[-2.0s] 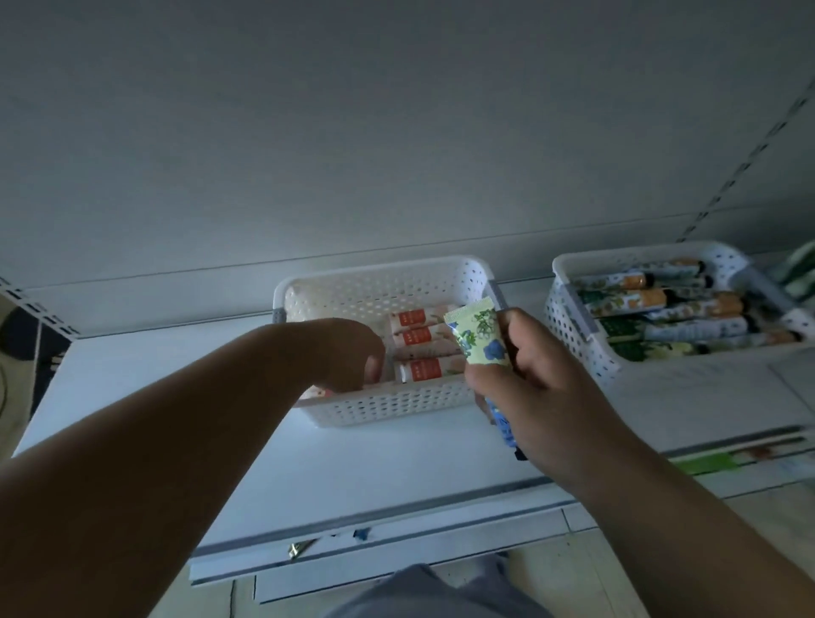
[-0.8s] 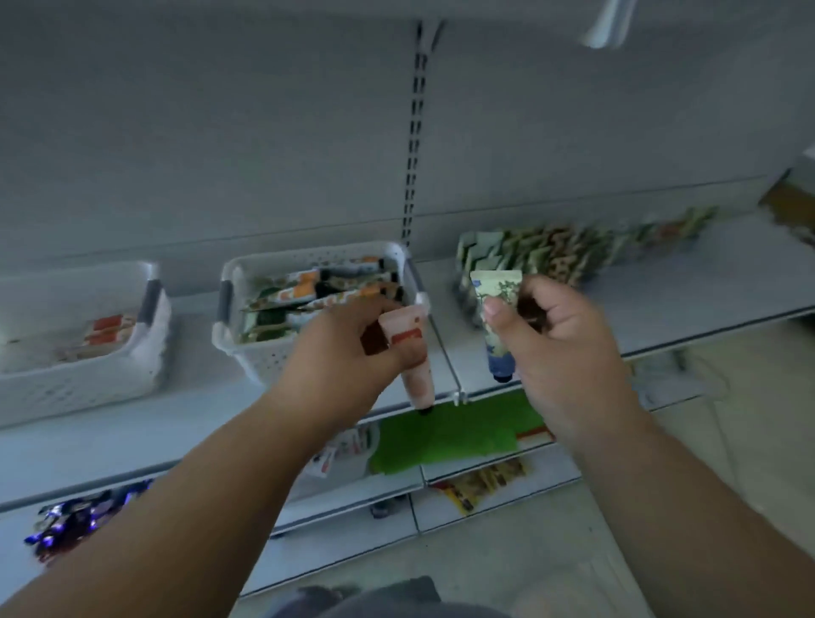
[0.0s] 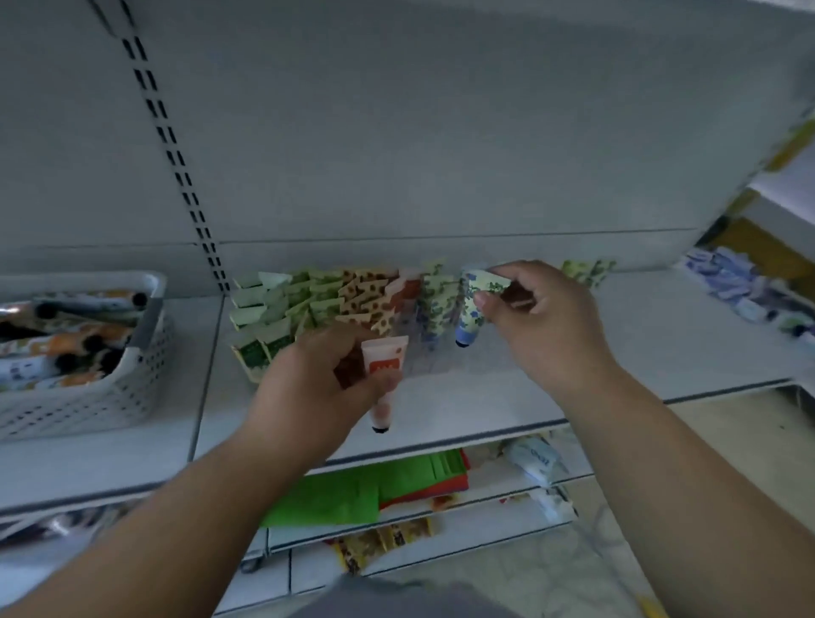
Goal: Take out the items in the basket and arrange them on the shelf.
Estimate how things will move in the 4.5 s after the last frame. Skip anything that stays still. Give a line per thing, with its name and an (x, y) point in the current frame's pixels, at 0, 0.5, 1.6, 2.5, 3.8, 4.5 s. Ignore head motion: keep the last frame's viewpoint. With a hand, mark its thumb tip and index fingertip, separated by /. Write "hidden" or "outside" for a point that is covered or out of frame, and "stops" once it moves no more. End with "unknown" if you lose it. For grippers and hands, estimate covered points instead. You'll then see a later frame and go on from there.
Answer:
green and blue hand cream tube: (475, 305) (449, 334) stops
pink hand cream tube: (382, 380) (404, 385) (415, 294) hidden hidden hidden
left hand: (392, 370)/(383, 358) (428, 370)/(419, 361) (432, 376)/(408, 358) (96, 493)/(61, 471) outside outside
right hand: (477, 291)/(479, 279) (447, 323)/(441, 307) (415, 268)/(417, 272) outside outside outside

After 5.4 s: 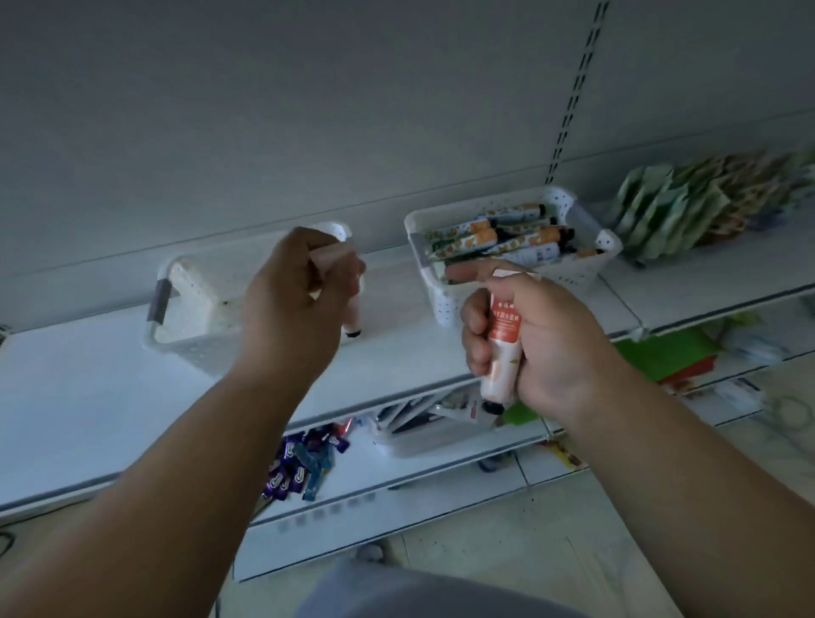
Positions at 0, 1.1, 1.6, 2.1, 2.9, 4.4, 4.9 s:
pink hand cream tube: (502, 342) outside outside (797, 157) outside hidden hidden
pink hand cream tube: (341, 285) outside outside outside outside hidden hidden
left hand: (342, 260)/(345, 260) outside outside outside outside outside/(793, 250) (599, 456)/(591, 438)
right hand: (479, 286)/(444, 277) outside outside (791, 126)/(802, 130) (814, 142)/(809, 150) outside (660, 301)/(634, 279)

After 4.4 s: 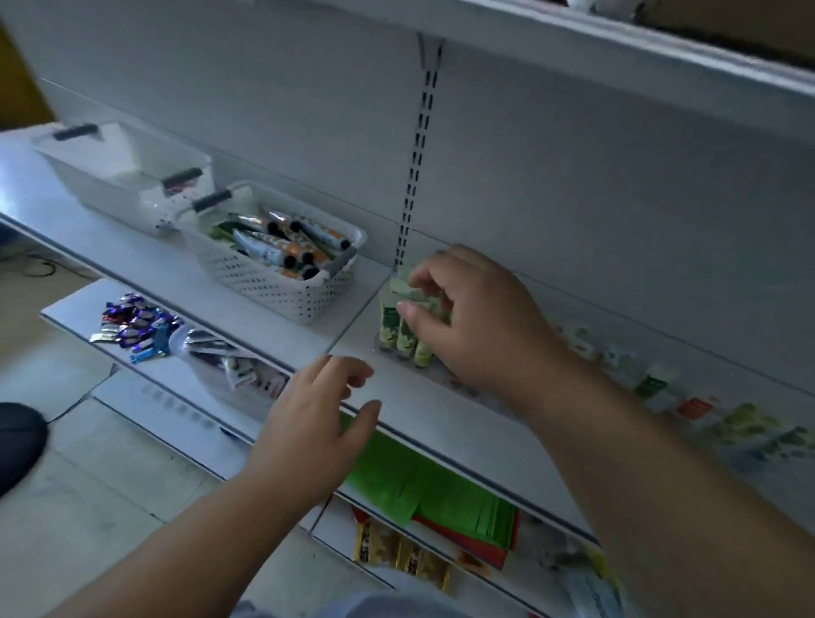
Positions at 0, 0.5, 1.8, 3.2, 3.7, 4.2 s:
pink hand cream tube: hidden hidden (148, 186) (53, 113) (118, 293) (430, 430)
pink hand cream tube: hidden (182, 187) (182, 187) (95, 126) (136, 234) (369, 358)
left hand: (381, 401)/(375, 369) outside (11, 128)/(19, 118) (75, 118)/(83, 116) (138, 216)/(141, 213) (383, 351)/(379, 363)
right hand: (404, 300)/(413, 286) outside/(10, 171) (150, 196)/(157, 193) (67, 103)/(63, 119) (150, 247)/(153, 255) (466, 379)/(436, 373)

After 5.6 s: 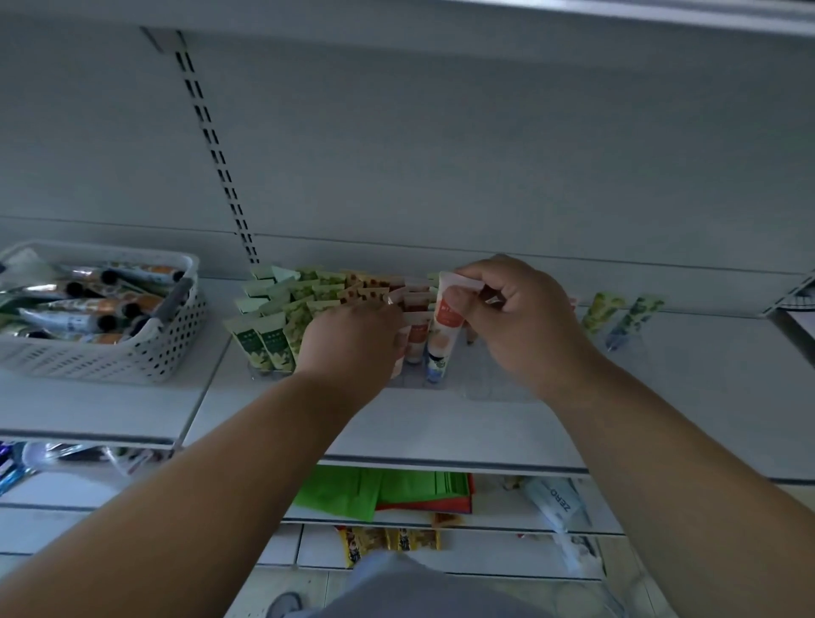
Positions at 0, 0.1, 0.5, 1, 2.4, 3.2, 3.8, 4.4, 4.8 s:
pink hand cream tube: (447, 319) (447, 317) (414, 339) (408, 356) (408, 356) (408, 356) (408, 356) (408, 356) hidden
light green hand cream tube: hidden hidden hidden hidden hidden outside outside (281, 416) (311, 326)
left hand: (393, 326)/(389, 332) (401, 336)/(394, 328) (376, 394)/(371, 384) (348, 424)/(342, 411) outside outside outside (234, 476)/(264, 402) (292, 413)/(290, 374)
right hand: (449, 289)/(446, 284) (449, 287)/(446, 282) (410, 318)/(408, 318) (373, 333)/(380, 312) outside outside outside (286, 406)/(284, 421) (310, 305)/(317, 298)

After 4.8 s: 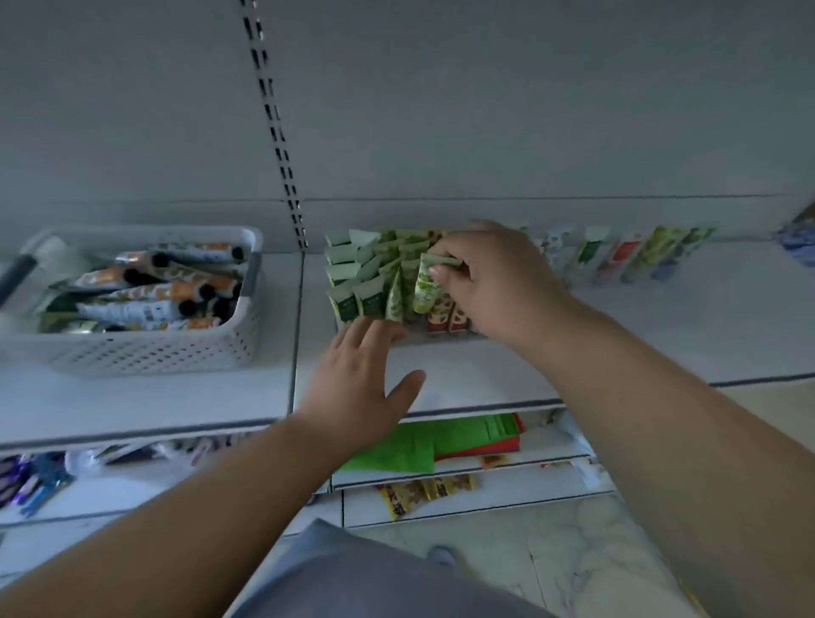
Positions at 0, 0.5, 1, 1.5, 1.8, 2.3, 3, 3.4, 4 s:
light green hand cream tube: (429, 284) (409, 296) (418, 308) stops
orange and white floral tube: hidden (106, 278) (106, 278) (106, 278) (112, 274) (122, 268) outside outside (276, 346)
orange and white floral tube: hidden hidden hidden hidden hidden hidden (117, 272) (22, 215) (317, 363)
left hand: (420, 373)/(402, 336) (421, 378)/(393, 346) (415, 363)/(390, 334) (195, 368)/(176, 340) (91, 299)/(85, 276) (108, 271)/(112, 263) outside outside (299, 340)/(294, 294)
right hand: (433, 262)/(431, 254) (403, 276)/(407, 275) (399, 272)/(395, 244) (137, 289)/(135, 246) (50, 252)/(60, 220) (70, 242)/(84, 224) (164, 270)/(181, 274) (112, 210)/(133, 225) (357, 292)/(375, 269)

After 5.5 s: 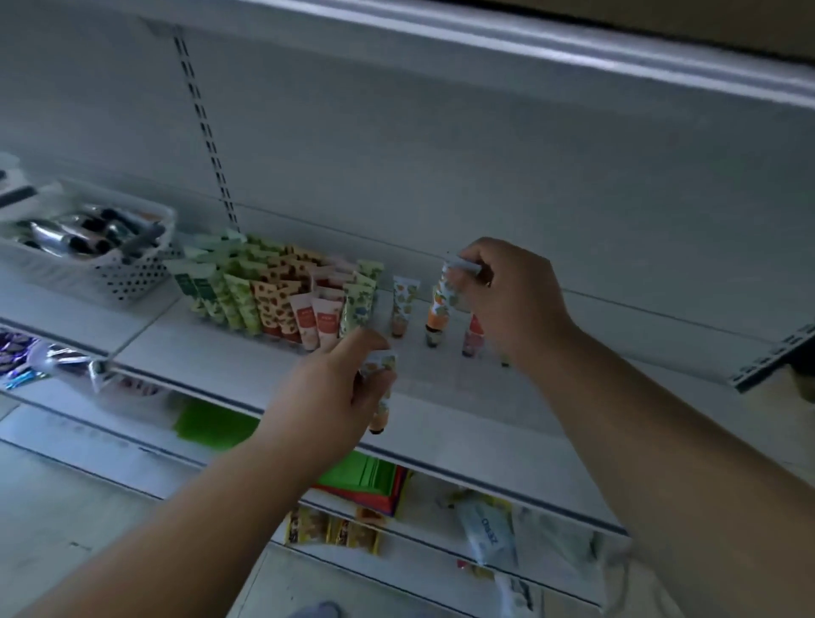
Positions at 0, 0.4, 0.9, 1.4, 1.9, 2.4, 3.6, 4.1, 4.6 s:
orange and white floral tube: (379, 390) (357, 365) (376, 313) (395, 314) (387, 309) hidden hidden hidden hidden
orange and white floral tube: (444, 297) (416, 301) (394, 297) (394, 297) (394, 297) hidden hidden hidden hidden
orange and white floral tube: hidden hidden hidden hidden hidden hidden (63, 202) (12, 206) (26, 219)
left hand: (390, 367)/(388, 341) (373, 348)/(372, 327) (383, 294)/(384, 282) (407, 287)/(399, 288) (379, 330)/(377, 305) (149, 363)/(136, 338) outside (45, 230)/(67, 234) (47, 228)/(63, 234)
right hand: (452, 270)/(460, 277) (421, 280)/(432, 283) (416, 282)/(426, 263) (420, 299)/(428, 276) (400, 305)/(410, 279) (134, 293)/(139, 254) (51, 209)/(79, 211) outside/(17, 187) (23, 204)/(23, 202)

